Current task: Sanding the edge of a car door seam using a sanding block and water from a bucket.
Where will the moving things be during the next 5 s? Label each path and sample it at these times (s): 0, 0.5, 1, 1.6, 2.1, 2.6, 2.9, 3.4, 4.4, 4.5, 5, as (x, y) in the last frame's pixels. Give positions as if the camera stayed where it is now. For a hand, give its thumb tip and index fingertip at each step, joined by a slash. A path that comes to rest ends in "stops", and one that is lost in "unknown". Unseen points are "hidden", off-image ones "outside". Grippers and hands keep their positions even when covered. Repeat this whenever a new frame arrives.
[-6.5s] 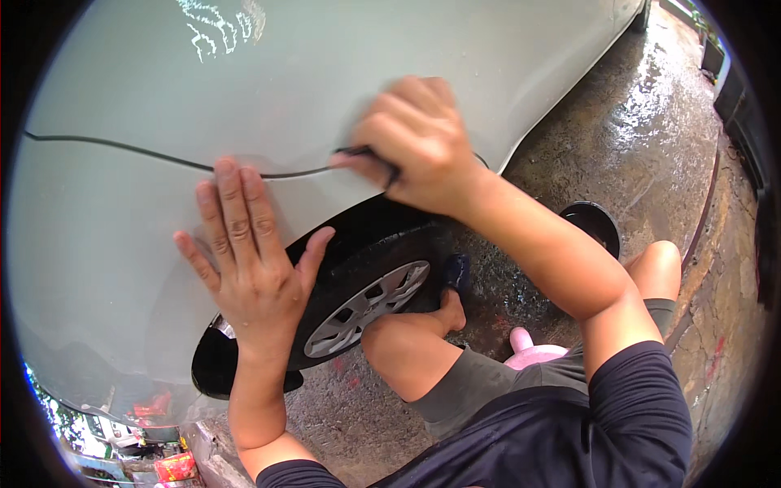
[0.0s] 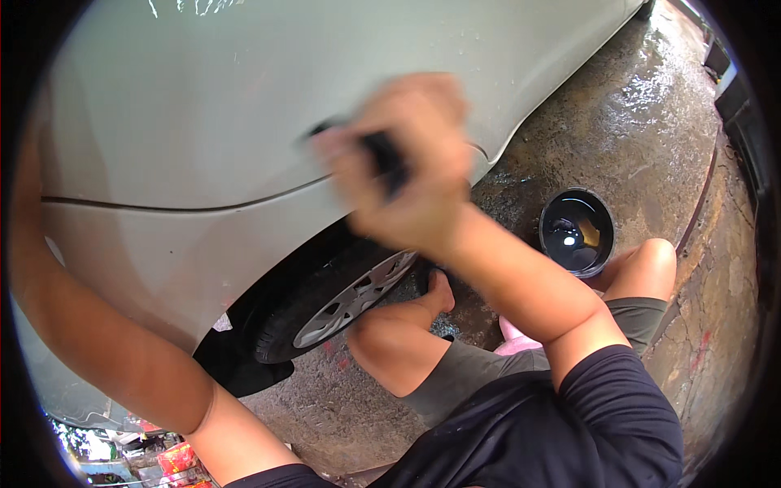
black sandpaper-wrapped sanding block: (372, 154) (288, 192) (391, 134) (563, 235) (571, 238) (571, 238) (486, 110) (525, 233) (560, 220) (557, 216) (536, 184)
right hand: (334, 140)/(362, 144) (285, 151)/(310, 162) (354, 118)/(381, 124) (555, 235)/(561, 231) (568, 244)/(567, 234) (576, 231)/(578, 229) (484, 106)/(464, 82) (520, 223)/(515, 215) (559, 219)/(560, 207) (563, 239)/(569, 229) (541, 169)/(527, 154)

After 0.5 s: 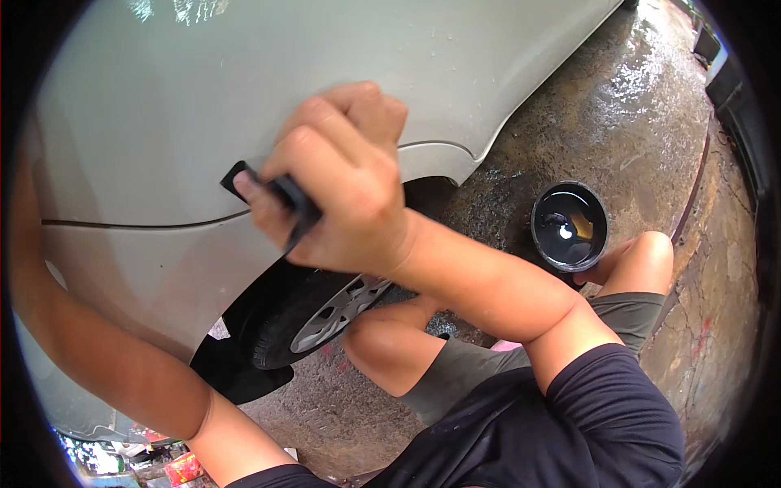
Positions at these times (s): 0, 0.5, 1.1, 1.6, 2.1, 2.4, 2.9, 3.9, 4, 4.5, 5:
black sandpaper-wrapped sanding block: (276, 198) (375, 138) (555, 231) (564, 233) (564, 233) (471, 109) (516, 229) (552, 216) (549, 211) (525, 181) (361, 97)
right hand: (272, 158)/(296, 168) (339, 123)/(365, 128) (547, 231)/(553, 227) (560, 239)/(559, 229) (569, 226)/(570, 224) (468, 105)/(448, 82) (511, 220)/(506, 212) (550, 215)/(551, 203) (556, 234)/(562, 224) (530, 166)/(516, 151) (333, 157)/(325, 64)

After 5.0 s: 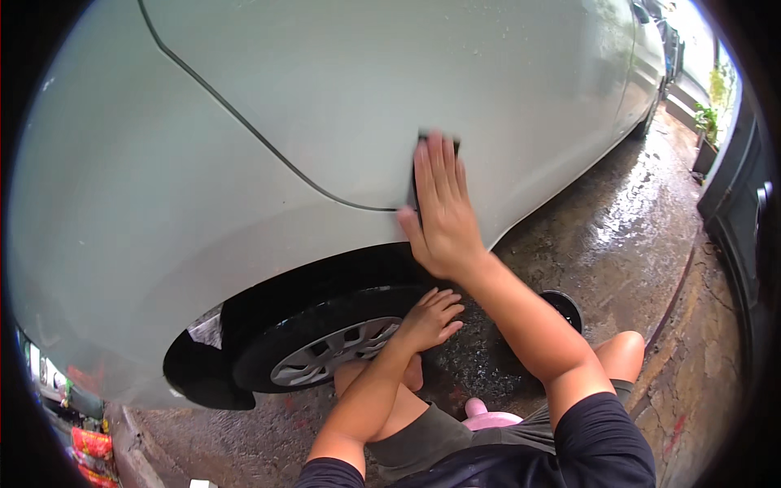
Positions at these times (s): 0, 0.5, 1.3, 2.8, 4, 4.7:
black sandpaper-wrapped sanding block: (432, 171) (431, 130) (411, 177) (400, 60) (433, 72) (408, 53)
left hand: (461, 327)/(462, 306) (473, 328)/(473, 307) (473, 342)/(473, 321) stops
right hand: (400, 204)/(419, 143) (394, 179)/(425, 103) (375, 225)/(403, 154) (373, 125)/(390, 36) (408, 134)/(421, 46) (386, 133)/(400, 46)

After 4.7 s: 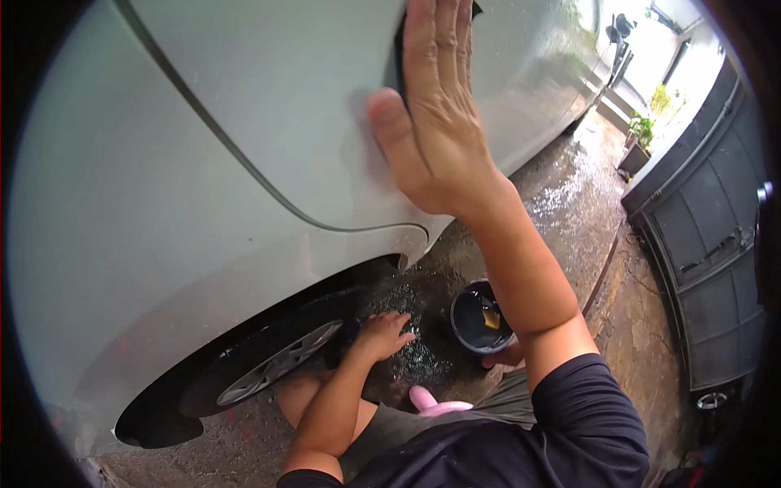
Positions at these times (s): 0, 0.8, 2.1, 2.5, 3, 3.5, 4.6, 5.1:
black sandpaper-wrapped sanding block: (427, 34) (414, 109) (465, 336) (450, 333) hidden hidden (469, 242) (445, 322)
left hand: (411, 339)/(406, 320) (407, 337)/(400, 316) (390, 73)/outside (457, 138)/(487, 59) (429, 35)/outside (539, 44)/outside (437, 198)/(461, 144) (379, 283)/(406, 262)
right hand: (371, 129)/(416, 23) (359, 182)/(391, 70) (470, 337)/(461, 321) (453, 335)/(444, 320) (468, 323)/(475, 311) (460, 324)/(458, 325) (474, 248)/(465, 217) (449, 314)/(444, 307)

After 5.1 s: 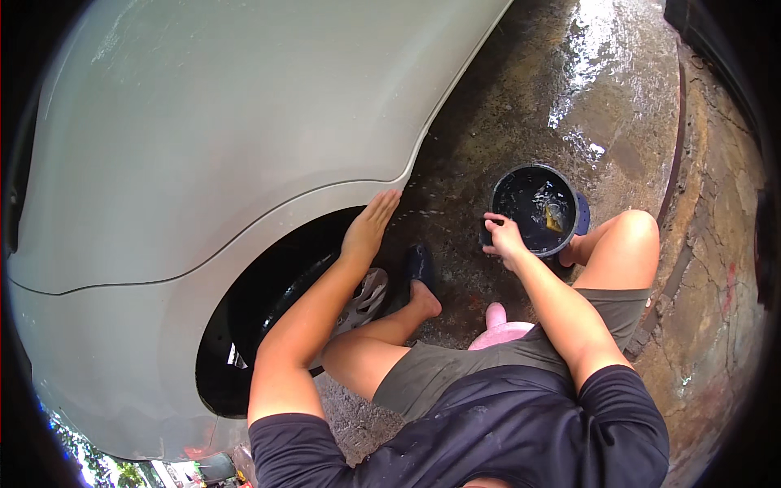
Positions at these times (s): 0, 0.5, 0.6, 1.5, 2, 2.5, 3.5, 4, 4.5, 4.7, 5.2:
black sandpaper-wrapped sanding block: (488, 233) (513, 215) (469, 195) (486, 123) (514, 108) (504, 101) (473, 88) (488, 81) (494, 156) (536, 217) hidden
left hand: (381, 227)/(396, 196) (356, 231)/(366, 189) (371, 217)/(391, 182) (359, 237)/(381, 217) (442, 93)/(457, 68) (379, 188)/(400, 157) (466, 43)/(481, 25) (431, 108)/(442, 93) (441, 153)/(460, 152) (450, 152)/(470, 147) (455, 60)/(468, 34)
right hand: (487, 223)/(483, 216) (521, 210)/(517, 201) (472, 200)/(462, 184) (498, 125)/(485, 119) (513, 100)/(503, 105) (520, 93)/(502, 103) (497, 93)/(480, 98) (507, 85)/(490, 90) (506, 163)/(495, 150) (535, 213)/(533, 205) (483, 147)/(469, 127)

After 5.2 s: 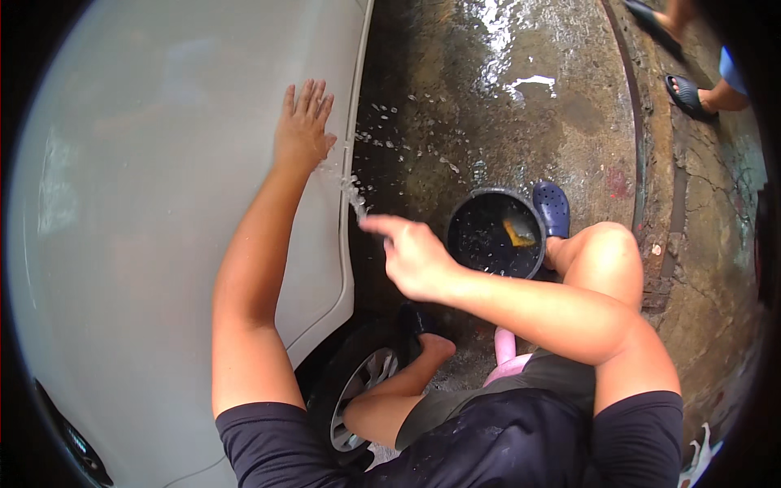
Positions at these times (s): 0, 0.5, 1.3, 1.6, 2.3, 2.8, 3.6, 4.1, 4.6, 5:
black sandpaper-wrapped sanding block: hidden hidden hidden hidden (389, 244) (391, 232) (389, 217) (404, 226) (418, 225) (378, 265)
left hand: (331, 135)/(329, 95) (353, 138)/(357, 109) (309, 306)/(287, 266) (223, 399)/(172, 397) (194, 397)/(147, 421) (176, 137)/(108, 131) (292, 332)/(266, 300) (269, 260)/(218, 241) (230, 254)/(182, 229) (208, 429)/(166, 451)
right hand: (392, 244)/(371, 224) (422, 261)/(420, 248) (459, 232)/(440, 232) (498, 234)/(497, 232) (388, 233)/(364, 221) (392, 218)/(374, 214) (389, 203)/(374, 202) (399, 212)/(387, 211) (428, 223)/(405, 218) (506, 220)/(506, 219)

